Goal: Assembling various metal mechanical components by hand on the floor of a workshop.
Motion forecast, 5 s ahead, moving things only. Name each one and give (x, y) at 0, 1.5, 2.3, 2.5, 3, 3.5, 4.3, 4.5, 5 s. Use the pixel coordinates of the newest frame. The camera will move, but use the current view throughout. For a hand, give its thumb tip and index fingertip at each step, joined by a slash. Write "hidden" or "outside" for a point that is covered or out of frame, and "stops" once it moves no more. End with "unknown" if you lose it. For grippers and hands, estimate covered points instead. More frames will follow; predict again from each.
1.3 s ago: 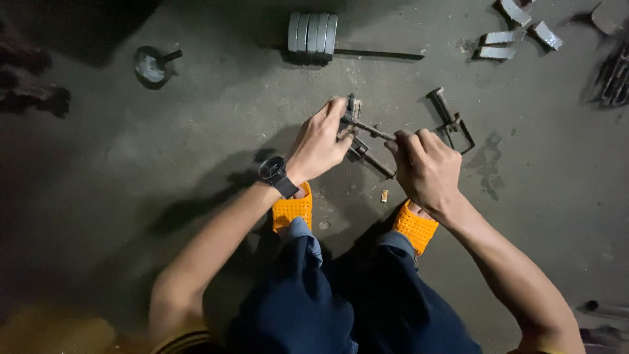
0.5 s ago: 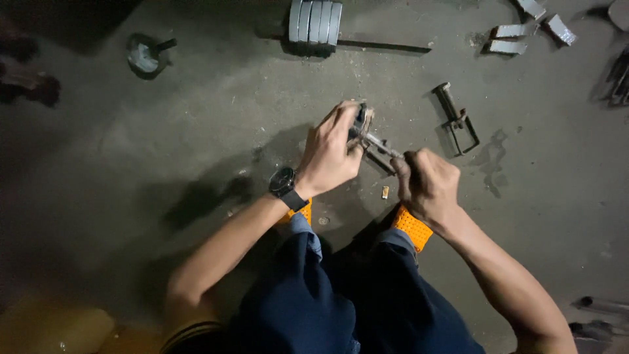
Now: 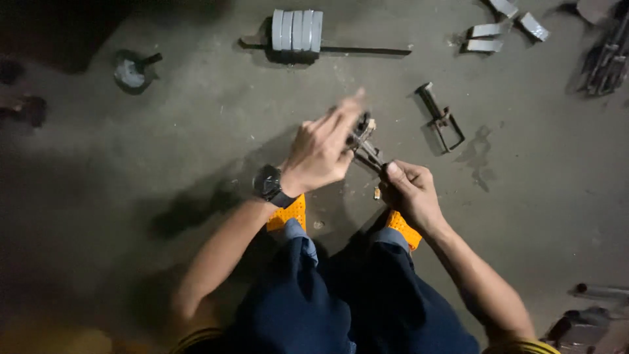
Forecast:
bolt clamp with brake shoe assembly: (365, 143) (341, 178) (346, 167) (364, 148) (368, 135) (356, 143) (332, 156) (326, 151) (297, 171)
bolt clamp with wide bracket: (439, 117) (439, 191) (446, 160) (397, 166) (421, 161) (439, 168) (408, 167) (440, 132) (440, 119)
bolt clamp with narrow loop: (363, 159) (363, 159) (363, 159) (363, 159) (363, 159) (363, 159) (363, 159) (363, 159) (354, 142)
left hand: (344, 144)/(360, 107) (351, 155)/(364, 148) (352, 153)/(354, 143) (364, 143)/(364, 120) (353, 138)/(353, 90) (352, 156)/(358, 138) (337, 154)/(354, 177) (334, 154)/(345, 172) (331, 172)/(320, 159)
right hand: (388, 165)/(387, 189) (430, 175)/(413, 166) (435, 159)/(432, 153) (374, 161)/(378, 172) (382, 168)/(382, 159) (416, 167)/(421, 172) (412, 166)/(415, 146) (437, 135)/(440, 131) (375, 169)/(380, 156)

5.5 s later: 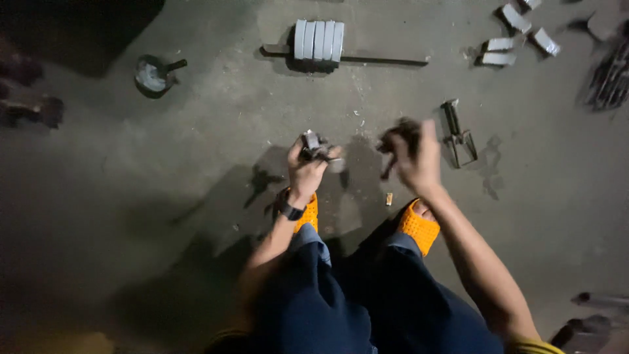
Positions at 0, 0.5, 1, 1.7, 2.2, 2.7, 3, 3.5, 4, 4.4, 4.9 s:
bolt clamp with brake shoe assembly: (316, 148) (377, 180) (387, 168) (356, 106) (368, 161) (386, 121) (369, 107) (374, 109) (382, 131) (393, 131) (394, 135)
bolt clamp with narrow loop: (398, 140) (414, 218) (403, 203) (248, 165) (335, 225) (130, 198) (132, 182) (272, 192) (416, 215) (441, 222) (395, 238)
left hand: (342, 151)/(332, 146) (362, 180)/(366, 174) (400, 168)/(391, 157) (369, 103)/(361, 103) (367, 159)/(358, 154) (386, 117)/(388, 114) (377, 109)/(370, 104) (371, 122)/(377, 81) (363, 147)/(379, 102) (337, 143)/(320, 106) (348, 162)/(347, 161)
right hand: (393, 145)/(399, 132) (412, 238)/(379, 231) (405, 237)/(384, 221) (378, 156)/(373, 113) (382, 228)/(376, 222) (397, 181)/(393, 167) (385, 121)/(385, 136) (451, 168)/(455, 176) (399, 176)/(410, 155) (407, 172)/(409, 186) (413, 176)/(396, 199)

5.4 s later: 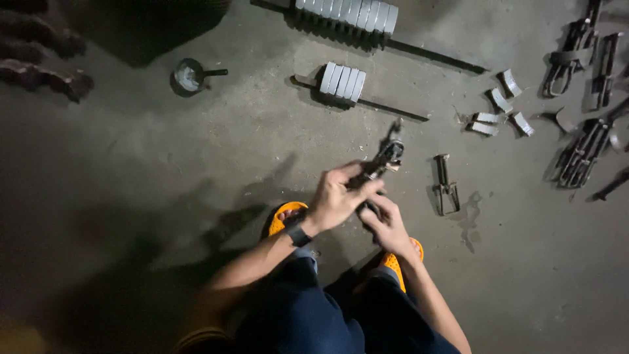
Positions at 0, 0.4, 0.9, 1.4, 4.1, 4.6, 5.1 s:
bolt clamp with brake shoe assembly: (386, 157) (328, 139) (167, 57) hidden hidden hidden hidden
bolt clamp with narrow loop: (371, 211) (359, 181) (363, 193) stops
hex bolt clamp: hidden hidden hidden hidden hidden (469, 162) (311, 157)
dark curved brake shoe: hidden hidden hidden hidden (309, 175) (445, 182) (316, 151)
left hand: (385, 183)/(377, 190) (323, 159)/(317, 162) (171, 76)/(166, 63) outside (321, 174)/(308, 177) (448, 171)/(454, 174) (316, 160)/(319, 164)
right hand: (361, 208)/(363, 214) (354, 188)/(359, 166) (374, 216)/(374, 195) (375, 219)/(374, 210) unknown

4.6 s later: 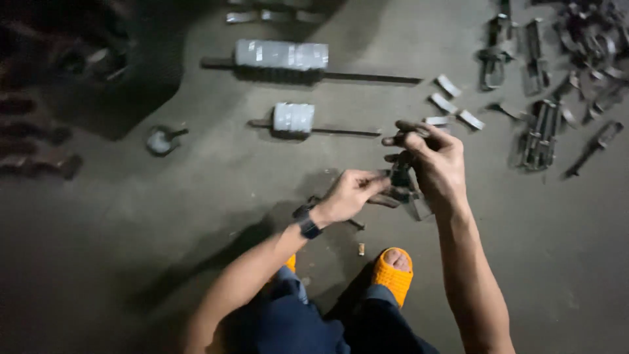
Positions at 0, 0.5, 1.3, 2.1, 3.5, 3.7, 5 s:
hex bolt clamp: (401, 172) (268, 192) (266, 143) (335, 165) (317, 181) (320, 169) (343, 200)
dark curved brake shoe: (387, 194) (272, 186) (267, 159) (332, 170) (313, 174) (308, 171) (312, 190)
gray curved brake lining: (309, 118) (309, 118) (341, 153) (344, 155) (311, 169) (302, 161) (308, 186)
small curved silver shim: (471, 120) (471, 120) (471, 120) (471, 120) (472, 115) (495, 112) (352, 179)
left hand: (387, 183)/(394, 184) (273, 194)/(277, 198) (269, 167)/(262, 138) (333, 166)/(336, 154) (305, 177)/(316, 168) (299, 170)/(307, 157) (319, 196)/(317, 193)
right hand: (407, 135)/(406, 124) (315, 151)/(326, 131) (342, 172)/(350, 172) (352, 152)/(355, 140) (469, 115)/(478, 90) (486, 109)/(490, 109) (317, 206)/(330, 205)

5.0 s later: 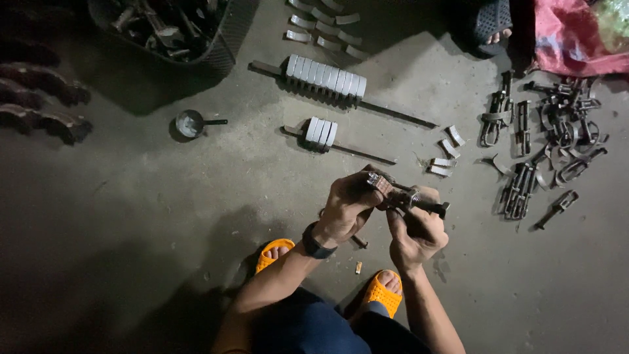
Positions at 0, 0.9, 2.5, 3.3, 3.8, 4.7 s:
hex bolt clamp: (408, 200) (395, 197) hidden (358, 154) (381, 161) (390, 191)
dark curved brake shoe: (378, 188) hidden hidden (351, 178) (363, 184) (368, 185)
curved steel strip: hidden hidden (535, 214) (372, 184) (374, 177) (364, 172)
left hand: (385, 193)/(383, 191) (364, 191)/(375, 176) unknown
right hand: (383, 201)/(396, 202) (443, 213)/(451, 172) (541, 222)/(536, 226) (369, 198)/(384, 186) (373, 182)/(381, 179) (376, 198)/(382, 177)

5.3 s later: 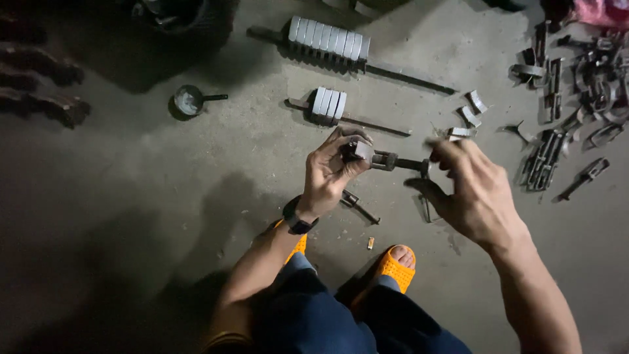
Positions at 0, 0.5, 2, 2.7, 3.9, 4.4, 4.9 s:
bolt clamp with wide bracket: (427, 206) (427, 206) (427, 206) (427, 206) (425, 232) (407, 225) (416, 180)
hex bolt clamp: (388, 160) (388, 166) (397, 179) (362, 207) (332, 202) (330, 198) (295, 208)
dark curved brake shoe: (354, 151) (359, 154) (390, 162) (357, 194) (346, 219) (345, 218) (296, 205)
curved steel strip: (363, 150) (368, 153) (395, 164) hidden (348, 205) (347, 204) (295, 199)
left hand: (368, 162)/(369, 145) (375, 164)/(374, 147) (375, 186)/(391, 156) (353, 206)/(356, 188) (332, 203)/(359, 222) (335, 202)/(352, 226) (315, 208)/(306, 210)
right hand: (413, 181)/(427, 143) (411, 175)/(411, 172) (406, 190)/(407, 190) (373, 217)/(368, 227) (418, 235)/(410, 210) (403, 221)/(395, 206) (395, 206)/(404, 187)

